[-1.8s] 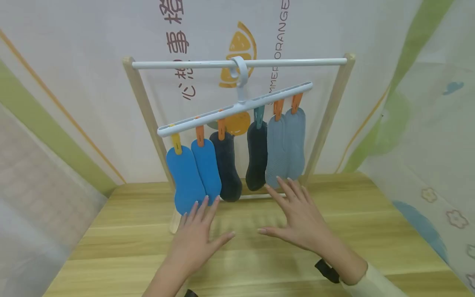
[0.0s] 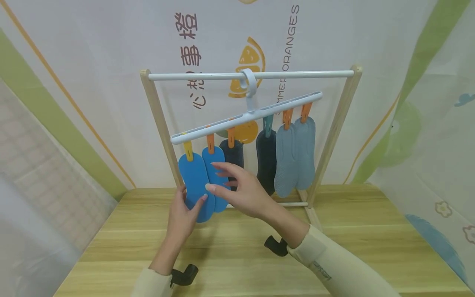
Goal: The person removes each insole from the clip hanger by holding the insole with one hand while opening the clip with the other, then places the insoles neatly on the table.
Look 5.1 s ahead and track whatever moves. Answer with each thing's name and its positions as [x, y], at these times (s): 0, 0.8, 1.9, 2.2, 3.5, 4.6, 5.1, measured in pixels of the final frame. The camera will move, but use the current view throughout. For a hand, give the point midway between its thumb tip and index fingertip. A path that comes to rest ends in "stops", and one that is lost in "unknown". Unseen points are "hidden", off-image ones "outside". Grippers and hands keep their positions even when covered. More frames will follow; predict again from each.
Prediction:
bright blue insole: [195, 185] [197, 191] [204, 201] [203, 203] [203, 210] [207, 208] [207, 210]
left hand: [192, 190] [194, 204] [204, 217] [204, 219] [205, 227] [208, 231] [207, 233]
right hand: [207, 176] [192, 166] [190, 157] [187, 154] [183, 149] [185, 147] [185, 145]

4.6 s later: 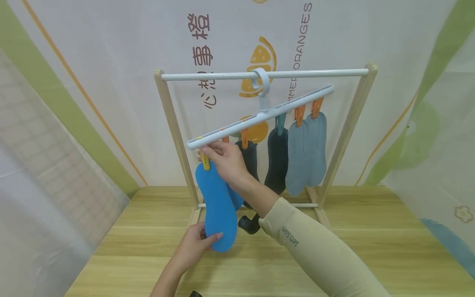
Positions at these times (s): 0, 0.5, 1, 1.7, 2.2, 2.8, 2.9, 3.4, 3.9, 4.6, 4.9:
bright blue insole: [217, 206] [218, 209] [217, 213] [204, 222] [203, 228] [200, 232] [200, 233] [200, 240] [206, 244] stops
left hand: [218, 230] [217, 232] [213, 237] [201, 245] [199, 251] [195, 254] [194, 254] [193, 260] [199, 263] stops
right hand: [196, 146] [196, 144] [195, 143] [198, 143] [197, 145] [201, 147] [202, 148] [210, 146] [193, 139] [187, 124] [187, 125]

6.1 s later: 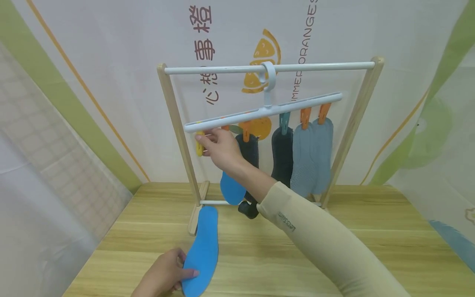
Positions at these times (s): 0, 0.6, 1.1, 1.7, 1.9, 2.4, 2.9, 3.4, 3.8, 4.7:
bright blue insole: [203, 252] [201, 252] [199, 252] [195, 261] stops
bright blue insole: [232, 185] [232, 185] [232, 185] [232, 185] [232, 185] [232, 185] [218, 186] [216, 190] [219, 189] [219, 185]
left hand: [189, 271] [187, 272] [186, 272] [195, 247] [206, 235] [219, 209] [220, 201] [225, 204] stops
right hand: [193, 134] [189, 135] [189, 136] [192, 138] [192, 138] [191, 138] [188, 138] [186, 136] [187, 136] [210, 135]

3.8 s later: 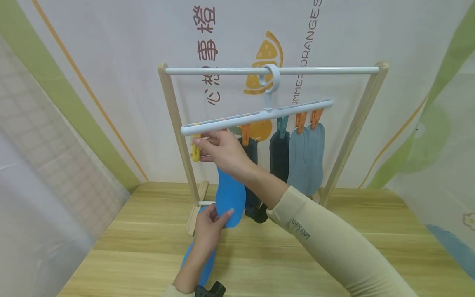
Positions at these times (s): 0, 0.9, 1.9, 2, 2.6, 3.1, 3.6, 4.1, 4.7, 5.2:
bright blue insole: [230, 191] [229, 187] [229, 185] [228, 186] [229, 187] [231, 188] [232, 190] [230, 201] [232, 216] [229, 232]
left hand: [227, 208] [226, 208] [228, 211] [227, 211] [228, 212] [229, 213] [229, 214] [224, 225] [227, 243] [226, 255]
right hand: [190, 137] [213, 136] [220, 128] [219, 126] [216, 123] [217, 124] [219, 124] stops

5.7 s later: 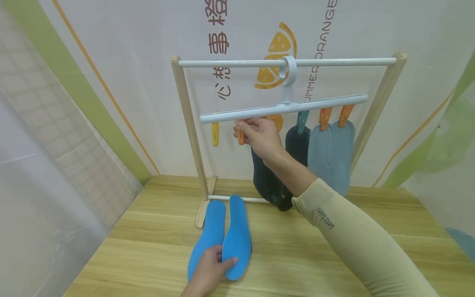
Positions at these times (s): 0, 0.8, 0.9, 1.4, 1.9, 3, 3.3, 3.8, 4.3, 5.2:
bright blue insole: [209, 236] [209, 236] [209, 236] [205, 241] [203, 242] stops
bright blue insole: [237, 238] [236, 243] [236, 243] [235, 245] [236, 245] [237, 255] stops
dark gray insole: [264, 174] [264, 174] [264, 174] [264, 174] [264, 174] [264, 174] [246, 175] [249, 177] [250, 182] [240, 181]
left hand: [232, 256] [230, 265] [230, 265] [223, 263] [220, 260] [243, 203] [249, 193] [249, 194] [256, 204] [252, 207]
right hand: [233, 122] [232, 123] [232, 123] [231, 124] [232, 124] [229, 124] [224, 122] [223, 121] [226, 122] [228, 123]

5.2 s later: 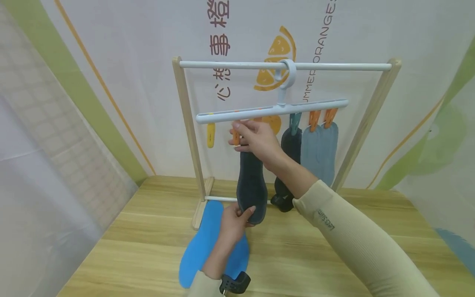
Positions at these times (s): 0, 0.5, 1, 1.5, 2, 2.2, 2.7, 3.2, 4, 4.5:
dark gray insole: [252, 180] [252, 178] [252, 178] [251, 178] [253, 180] [254, 179] [256, 184] [255, 191] [251, 230] [257, 235]
left hand: [251, 206] [252, 206] [252, 206] [251, 208] [254, 210] [254, 210] [255, 214] [252, 224] [250, 247] [255, 255]
right hand: [229, 124] [241, 126] [260, 120] [253, 119] [248, 117] [249, 116] [251, 117] stops

